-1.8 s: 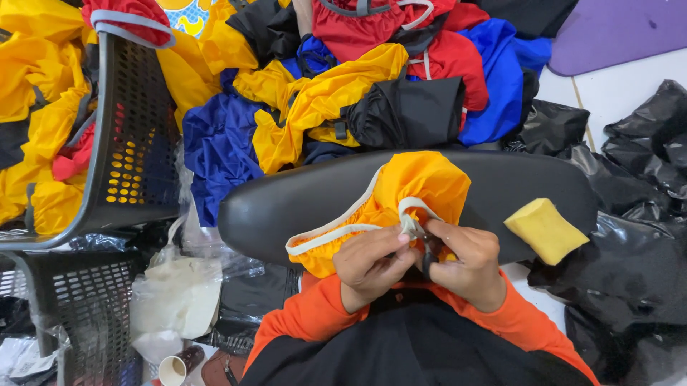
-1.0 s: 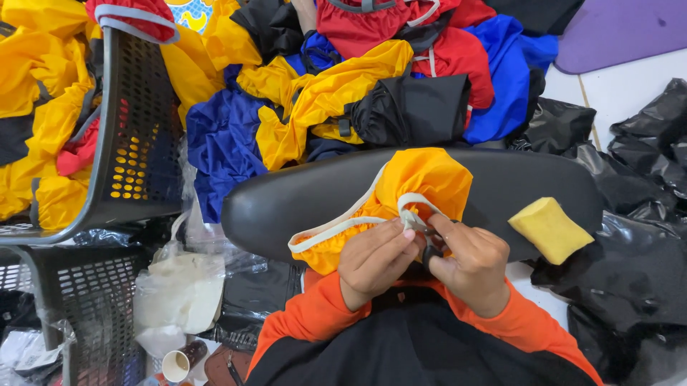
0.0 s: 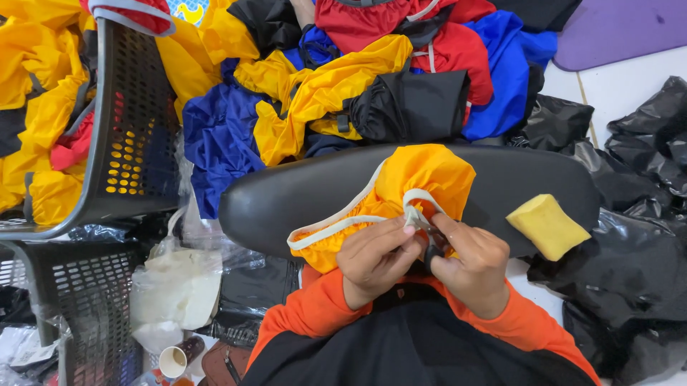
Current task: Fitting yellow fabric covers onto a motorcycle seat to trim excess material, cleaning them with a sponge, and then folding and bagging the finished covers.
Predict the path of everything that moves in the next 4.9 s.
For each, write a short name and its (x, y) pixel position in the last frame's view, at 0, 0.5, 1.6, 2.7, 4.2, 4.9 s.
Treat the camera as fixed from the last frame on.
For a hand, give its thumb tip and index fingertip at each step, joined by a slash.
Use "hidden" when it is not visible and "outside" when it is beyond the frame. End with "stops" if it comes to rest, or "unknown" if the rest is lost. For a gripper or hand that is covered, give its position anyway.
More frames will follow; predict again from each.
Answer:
yellow seat cover with white elastic trim: (394, 198) (393, 198) (391, 198) (402, 211) (416, 225) (446, 202)
black-handled scissors: (430, 240) (432, 243) (433, 245) (461, 224) (571, 230) (651, 201)
left hand: (414, 225)/(416, 224) (415, 227)/(413, 224) (418, 225)/(418, 226) (392, 236)/(391, 227) (287, 207)/(283, 204) (393, 158)/(403, 138)
right hand: (443, 241)/(430, 219) (447, 242)/(433, 215) (446, 244)/(431, 223) (438, 234)/(460, 194) (534, 247)/(541, 214) (601, 208)/(615, 197)

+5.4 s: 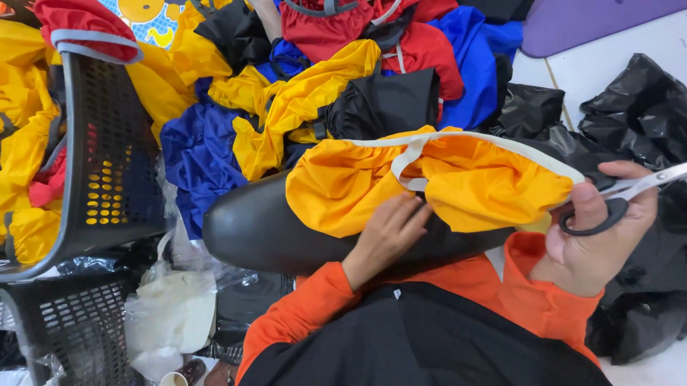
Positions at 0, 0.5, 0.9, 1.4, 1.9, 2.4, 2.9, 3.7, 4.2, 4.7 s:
yellow seat cover with white elastic trim: (424, 180) (417, 187) (363, 171) (364, 176) (355, 174) (355, 179) (363, 174) (385, 191) (411, 238) (405, 236)
black-handled scissors: (623, 195) (630, 192) (513, 195) (521, 265) (505, 309) hidden hidden hidden hidden hidden
left hand: (421, 229)/(426, 204) (312, 181)/(321, 166) (407, 247)/(402, 219) (378, 232)/(384, 215) (375, 230)/(381, 211) (375, 224)/(376, 219) (367, 238)/(381, 212) (379, 230)/(385, 211) (216, 222)/(219, 220) (228, 242)/(228, 228)
right hand: (581, 184)/(613, 172) (589, 182)/(612, 174) (472, 200)/(486, 190) (514, 281)/(536, 271) (512, 305)/(515, 307) (504, 271)/(507, 272) (502, 305)/(499, 299) (480, 278)/(475, 269) unknown

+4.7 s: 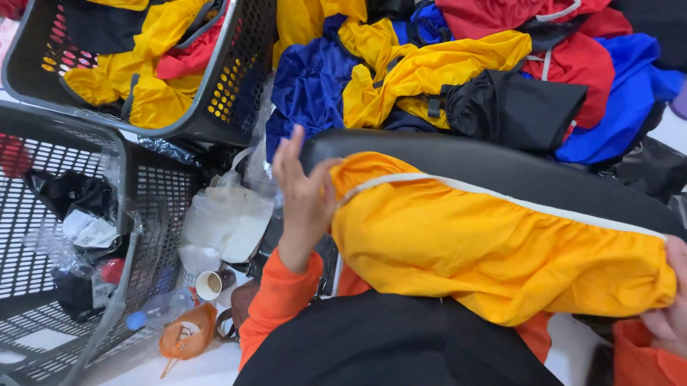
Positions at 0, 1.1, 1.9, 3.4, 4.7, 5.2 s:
yellow seat cover with white elastic trim: (499, 244) (464, 236) (453, 192) (478, 232) (467, 200) (481, 206)
yellow sponge: hidden hidden hidden (663, 260) (673, 245) outside
left hand: (329, 178)/(339, 165) (291, 180)/(299, 182) (272, 136)/(281, 137) (452, 163)/(458, 152) (459, 120)/(445, 119) (546, 176)/(571, 173)
right hand: (670, 241)/(642, 236) (671, 236)/(662, 223) (616, 215)/(630, 186) (653, 274)/(666, 259) (662, 253)/(646, 261) outside/(670, 252)

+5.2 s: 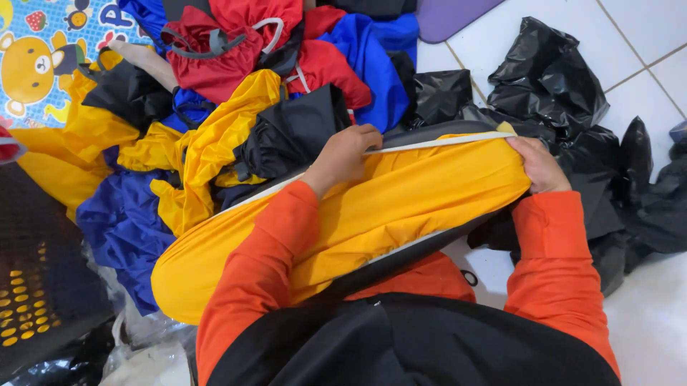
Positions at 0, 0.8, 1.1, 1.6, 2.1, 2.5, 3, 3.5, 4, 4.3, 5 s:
yellow seat cover with white elastic trim: (349, 214) (332, 214) (329, 215) (340, 221) (345, 212) (333, 213) (331, 209) (338, 203) (331, 214) (342, 208) (350, 203)
yellow sponge: (506, 129) hidden hidden (504, 127) hidden hidden hidden (497, 217) (454, 223) (427, 227) (355, 237)
left hand: (364, 165)/(375, 152) (443, 113)/(459, 110) (434, 115)/(452, 113) (462, 126)/(461, 124) (470, 105)/(468, 111) (458, 111)/(454, 120) (428, 232)/(427, 220) (336, 255)/(330, 253) (361, 280)/(351, 284) (355, 282)/(349, 282) (350, 237)/(318, 211)
right hand: (513, 140)/(504, 141) (504, 131)/(491, 138) (504, 128)/(487, 133) (509, 136)/(495, 153) (514, 124)/(501, 136) (518, 130)/(508, 139) (496, 152)/(485, 156) (493, 198)/(501, 195) (464, 211)/(457, 203) (469, 206)/(472, 206) (355, 234)/(363, 229)

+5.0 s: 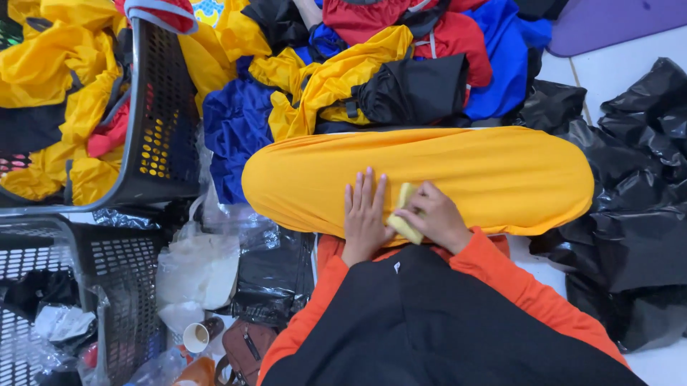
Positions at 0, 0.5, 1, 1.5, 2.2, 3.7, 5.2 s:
yellow seat cover with white elastic trim: (416, 180) (404, 178) (405, 183) (404, 183) (410, 189) (411, 182) (402, 179)
yellow sponge: (406, 214) (423, 178) (490, 134) (377, 103) (274, 140) (359, 170) (545, 191)
left hand: (401, 212)/(385, 176) (374, 222)/(367, 197) (369, 221)/(359, 199) (364, 227)/(359, 201) (360, 227)/(354, 207) (363, 230)/(357, 212) (359, 227)/(354, 204)
right hand: (408, 211)/(416, 210) (423, 182)/(429, 168) (479, 136)/(495, 111) (375, 98)/(376, 77) (267, 144)/(267, 124) (361, 177)/(363, 161) (547, 204)/(565, 179)

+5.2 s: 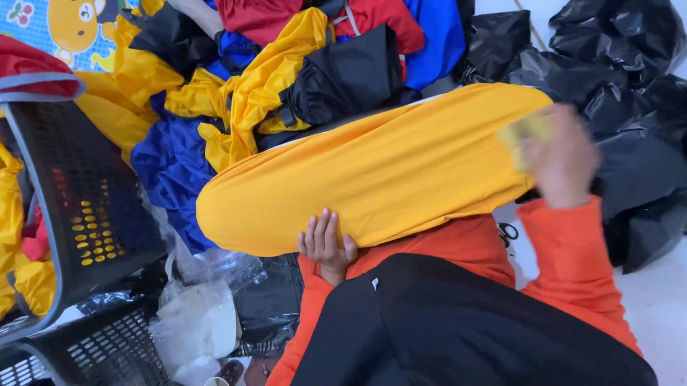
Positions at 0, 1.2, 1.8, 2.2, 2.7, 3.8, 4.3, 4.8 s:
yellow seat cover with white elastic trim: (376, 172) (386, 172) (390, 171) (387, 174) (392, 170) (392, 175) (397, 174) (400, 170)
yellow sponge: (526, 139) (383, 152) (335, 173) (604, 90) (380, 173) (582, 102) (427, 171) (357, 196)
right hand: (532, 153)/(543, 122) (401, 153)/(383, 139) (345, 188)/(331, 158) (573, 103)/(605, 70) (390, 178)/(383, 159) (571, 112)/(583, 75) (434, 173)/(431, 152) (371, 202)/(366, 175)

